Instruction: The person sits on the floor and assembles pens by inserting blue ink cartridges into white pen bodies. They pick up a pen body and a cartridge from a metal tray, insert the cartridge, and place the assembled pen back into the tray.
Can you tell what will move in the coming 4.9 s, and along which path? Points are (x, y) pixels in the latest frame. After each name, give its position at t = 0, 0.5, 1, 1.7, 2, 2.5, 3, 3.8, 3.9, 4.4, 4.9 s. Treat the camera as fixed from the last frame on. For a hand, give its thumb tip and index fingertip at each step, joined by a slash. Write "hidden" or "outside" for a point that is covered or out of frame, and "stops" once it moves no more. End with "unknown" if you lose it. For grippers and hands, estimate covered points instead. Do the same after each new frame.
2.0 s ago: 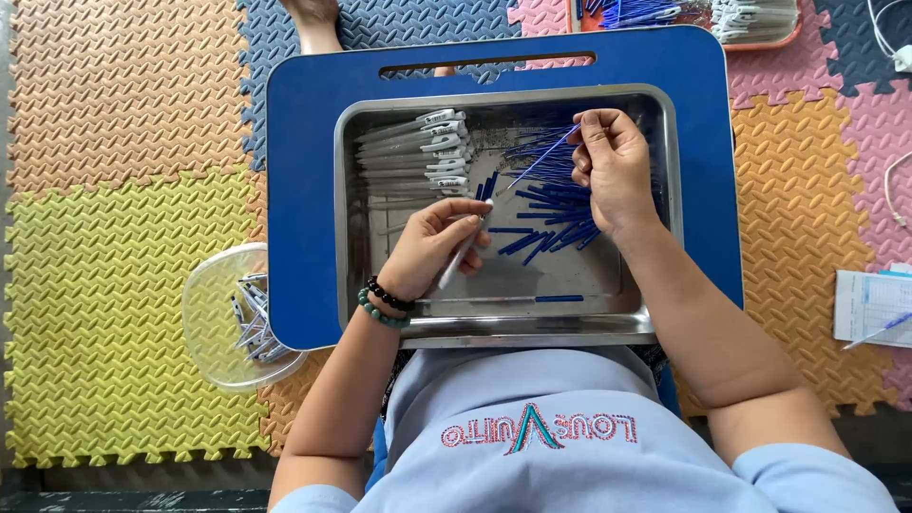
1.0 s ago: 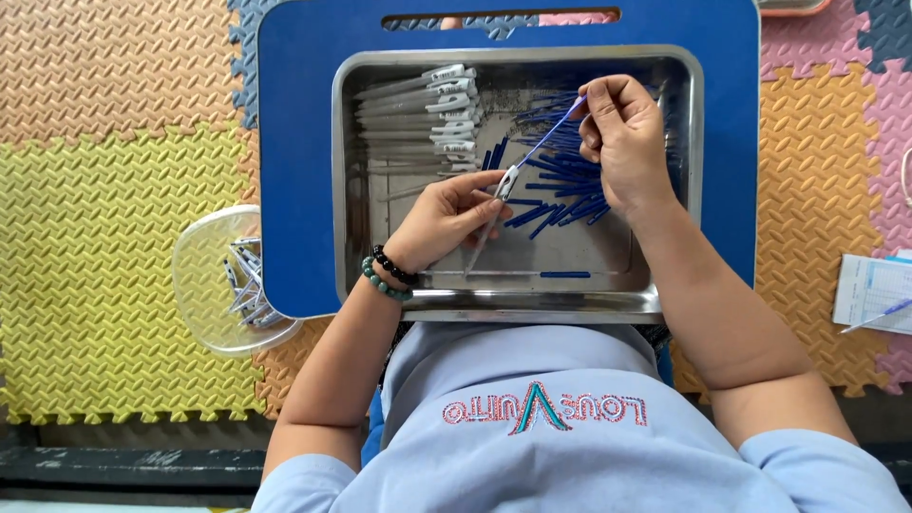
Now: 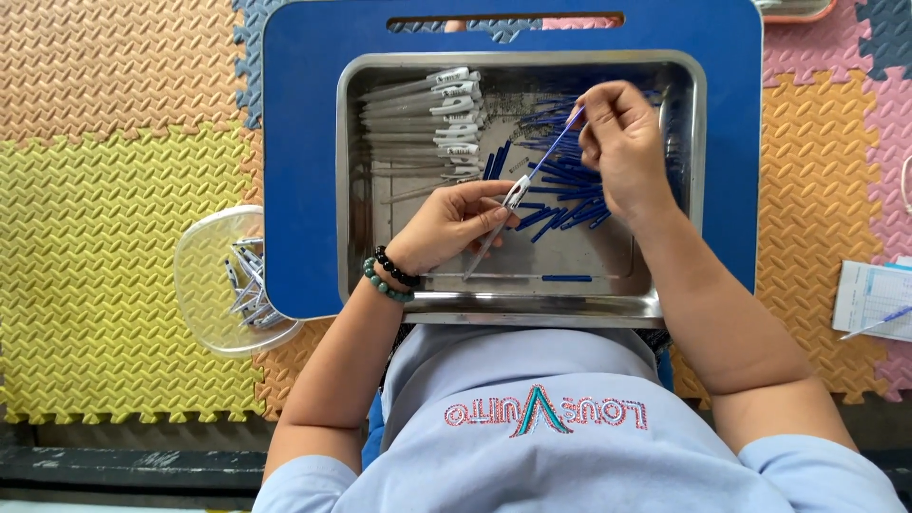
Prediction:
white pen body: (499, 225) (491, 205) (491, 208) (483, 193) (488, 197) (498, 206) (504, 218) (504, 217) (504, 218) (506, 198) (506, 198)
short blue pen plunger: hidden hidden hidden (512, 178) (508, 184) (529, 154) (534, 156) (535, 158) (535, 155) (542, 143) hidden
left hand: (505, 214)/(524, 190) (495, 207)/(488, 142) (493, 208)/(489, 144) (492, 189)/(489, 158) (498, 196)/(495, 170) (505, 209)/(509, 183) (510, 220)/(519, 190) (512, 219)/(521, 194) (511, 218)/(521, 192) (503, 210)/(512, 192) (500, 206)/(511, 193)
right hand: (587, 96)/(581, 107) (545, 148)/(523, 129) (537, 147)/(530, 126) (514, 186)/(512, 168) (505, 189)/(509, 174) (532, 141)/(529, 144) (541, 139)/(539, 130) (541, 141)/(538, 139) (542, 139)/(534, 137) (549, 129)/(544, 133) (544, 139)/(537, 146)

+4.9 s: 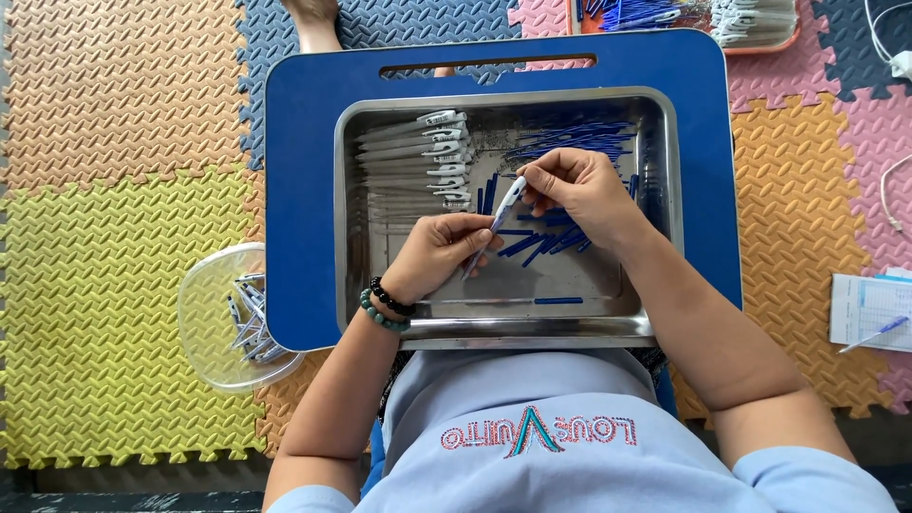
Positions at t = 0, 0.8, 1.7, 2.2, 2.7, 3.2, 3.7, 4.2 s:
white pen body: (494, 227) (247, 296) hidden hidden hidden hidden hidden hidden
left hand: (490, 234)/(499, 221) (256, 311)/(257, 305) unknown
right hand: (527, 171)/(521, 178) (519, 186)/(520, 185) (616, 210)/(606, 204) (613, 209)/(602, 203) (604, 212)/(597, 205) (608, 217)/(598, 209) (612, 209)/(604, 204) (550, 184)/(542, 171)

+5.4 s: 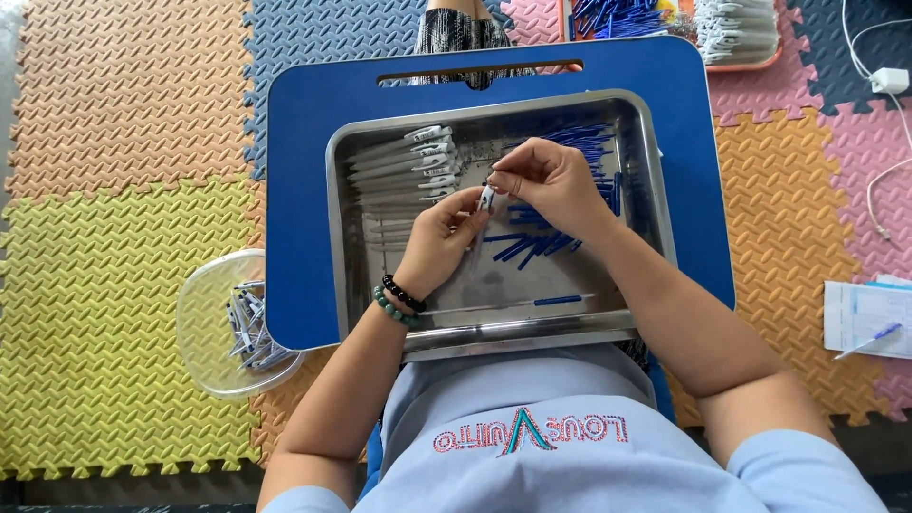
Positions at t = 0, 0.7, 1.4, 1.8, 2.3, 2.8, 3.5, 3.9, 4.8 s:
blue ink cartridge: hidden hidden (510, 172) (537, 159) (524, 150) (485, 174) hidden hidden hidden
left hand: (486, 213)/(487, 188) (472, 210)/(469, 169) (474, 210)/(475, 172) (476, 216)/(477, 179) (492, 230)/(497, 195) (481, 214)/(481, 176) (479, 210)/(477, 177) (494, 227)/(495, 198) (486, 230)/(490, 198)
right hand: (493, 175)/(495, 167) (546, 159)/(546, 153) (517, 164)/(511, 164) (520, 160)/(517, 156) (526, 147)/(527, 143) (493, 190)/(490, 177) (515, 169)/(513, 141) (502, 185)/(494, 163) (500, 196)/(499, 178)

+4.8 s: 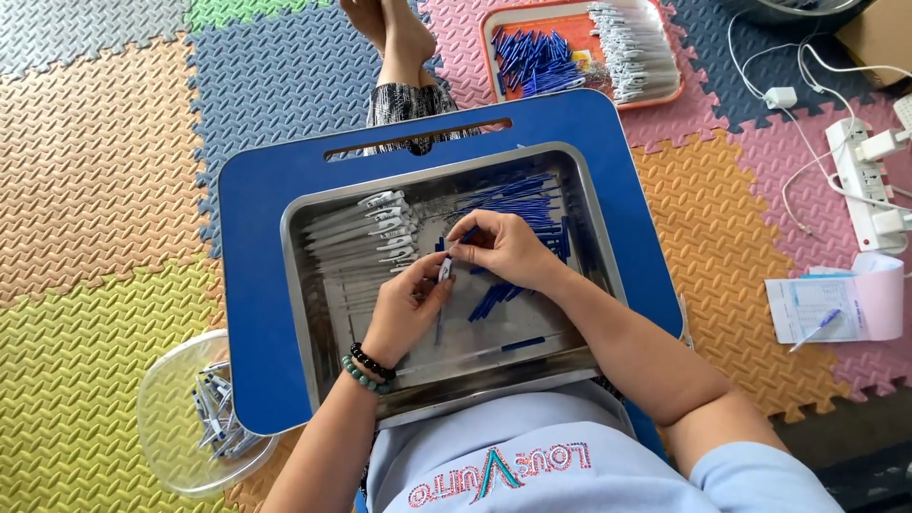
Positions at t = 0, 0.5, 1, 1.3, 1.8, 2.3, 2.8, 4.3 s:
short blue pen plunger: (469, 235) (452, 234) (460, 221) (461, 221) (459, 224) (456, 228) (499, 236) (457, 224)
right hand: (450, 253)/(447, 236) (445, 256)/(442, 218) (452, 240)/(453, 200) (455, 237)/(455, 203) (454, 240)/(454, 206) (449, 243)/(450, 211) (474, 228)/(486, 202) (451, 225)/(452, 205)

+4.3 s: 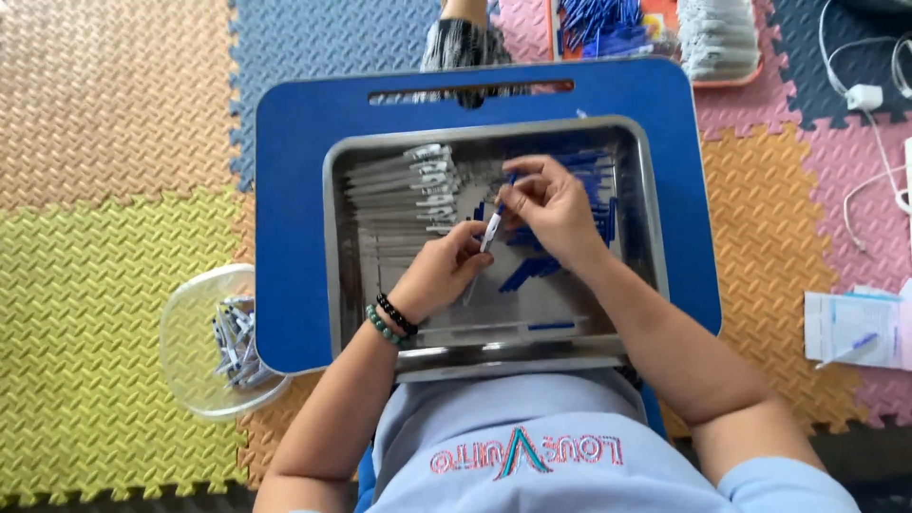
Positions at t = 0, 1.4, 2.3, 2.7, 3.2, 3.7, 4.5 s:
white pen body: (482, 256) (474, 248) (225, 311) hidden hidden hidden hidden
white pen body: hidden hidden (424, 263) (424, 263) (423, 259) (468, 248) (476, 253)
left hand: (486, 263)/(488, 233) (479, 247)/(488, 231) (228, 308)/(216, 294) (355, 264)/(368, 249) (431, 265)/(428, 261) (467, 250)/(473, 227) (482, 255)/(480, 209)
right hand: (501, 192)/(504, 170) (501, 199)/(500, 209) (508, 186)/(505, 177) (514, 182)/(505, 197) (506, 193)/(512, 189) (502, 196)/(508, 187) (507, 196)/(506, 180)

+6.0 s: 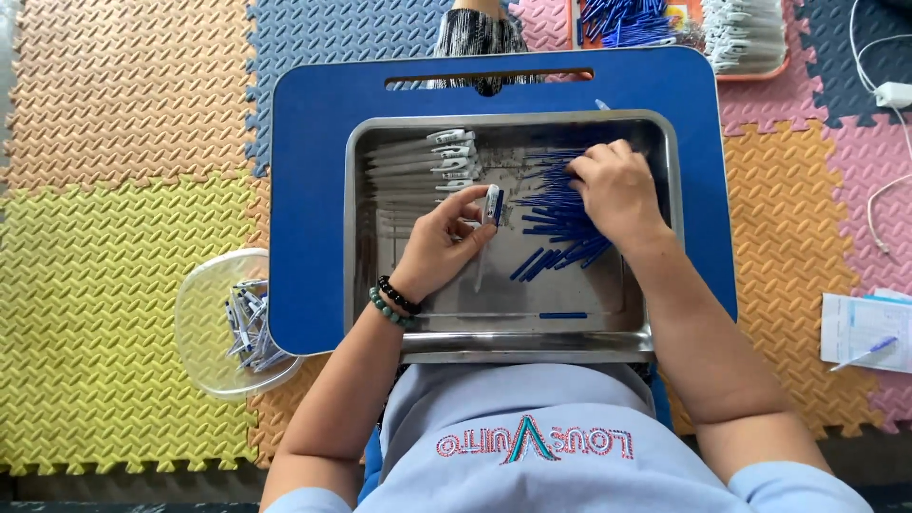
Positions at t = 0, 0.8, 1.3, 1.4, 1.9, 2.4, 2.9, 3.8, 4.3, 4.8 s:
blue ink cartridge: hidden (534, 201) (565, 163) (570, 154) (550, 163) hidden hidden hidden hidden hidden
left hand: (492, 232)/(486, 188) (492, 229)/(485, 189) (494, 233)/(492, 198) (496, 237)/(496, 201) (500, 245)/(503, 209) (491, 222)/(488, 187) (486, 214)/(480, 187) (500, 242)/(504, 216) (499, 238)/(502, 215) (496, 234)/(501, 211)
right hand: (576, 184)/(575, 174) (537, 203)/(521, 190) (554, 167)/(550, 162) (560, 159)/(563, 138) (545, 171)/(578, 105) (525, 190)/(517, 163) (523, 205)/(527, 199) (528, 183)/(527, 177) (523, 191)/(519, 195) (519, 193)/(520, 206)

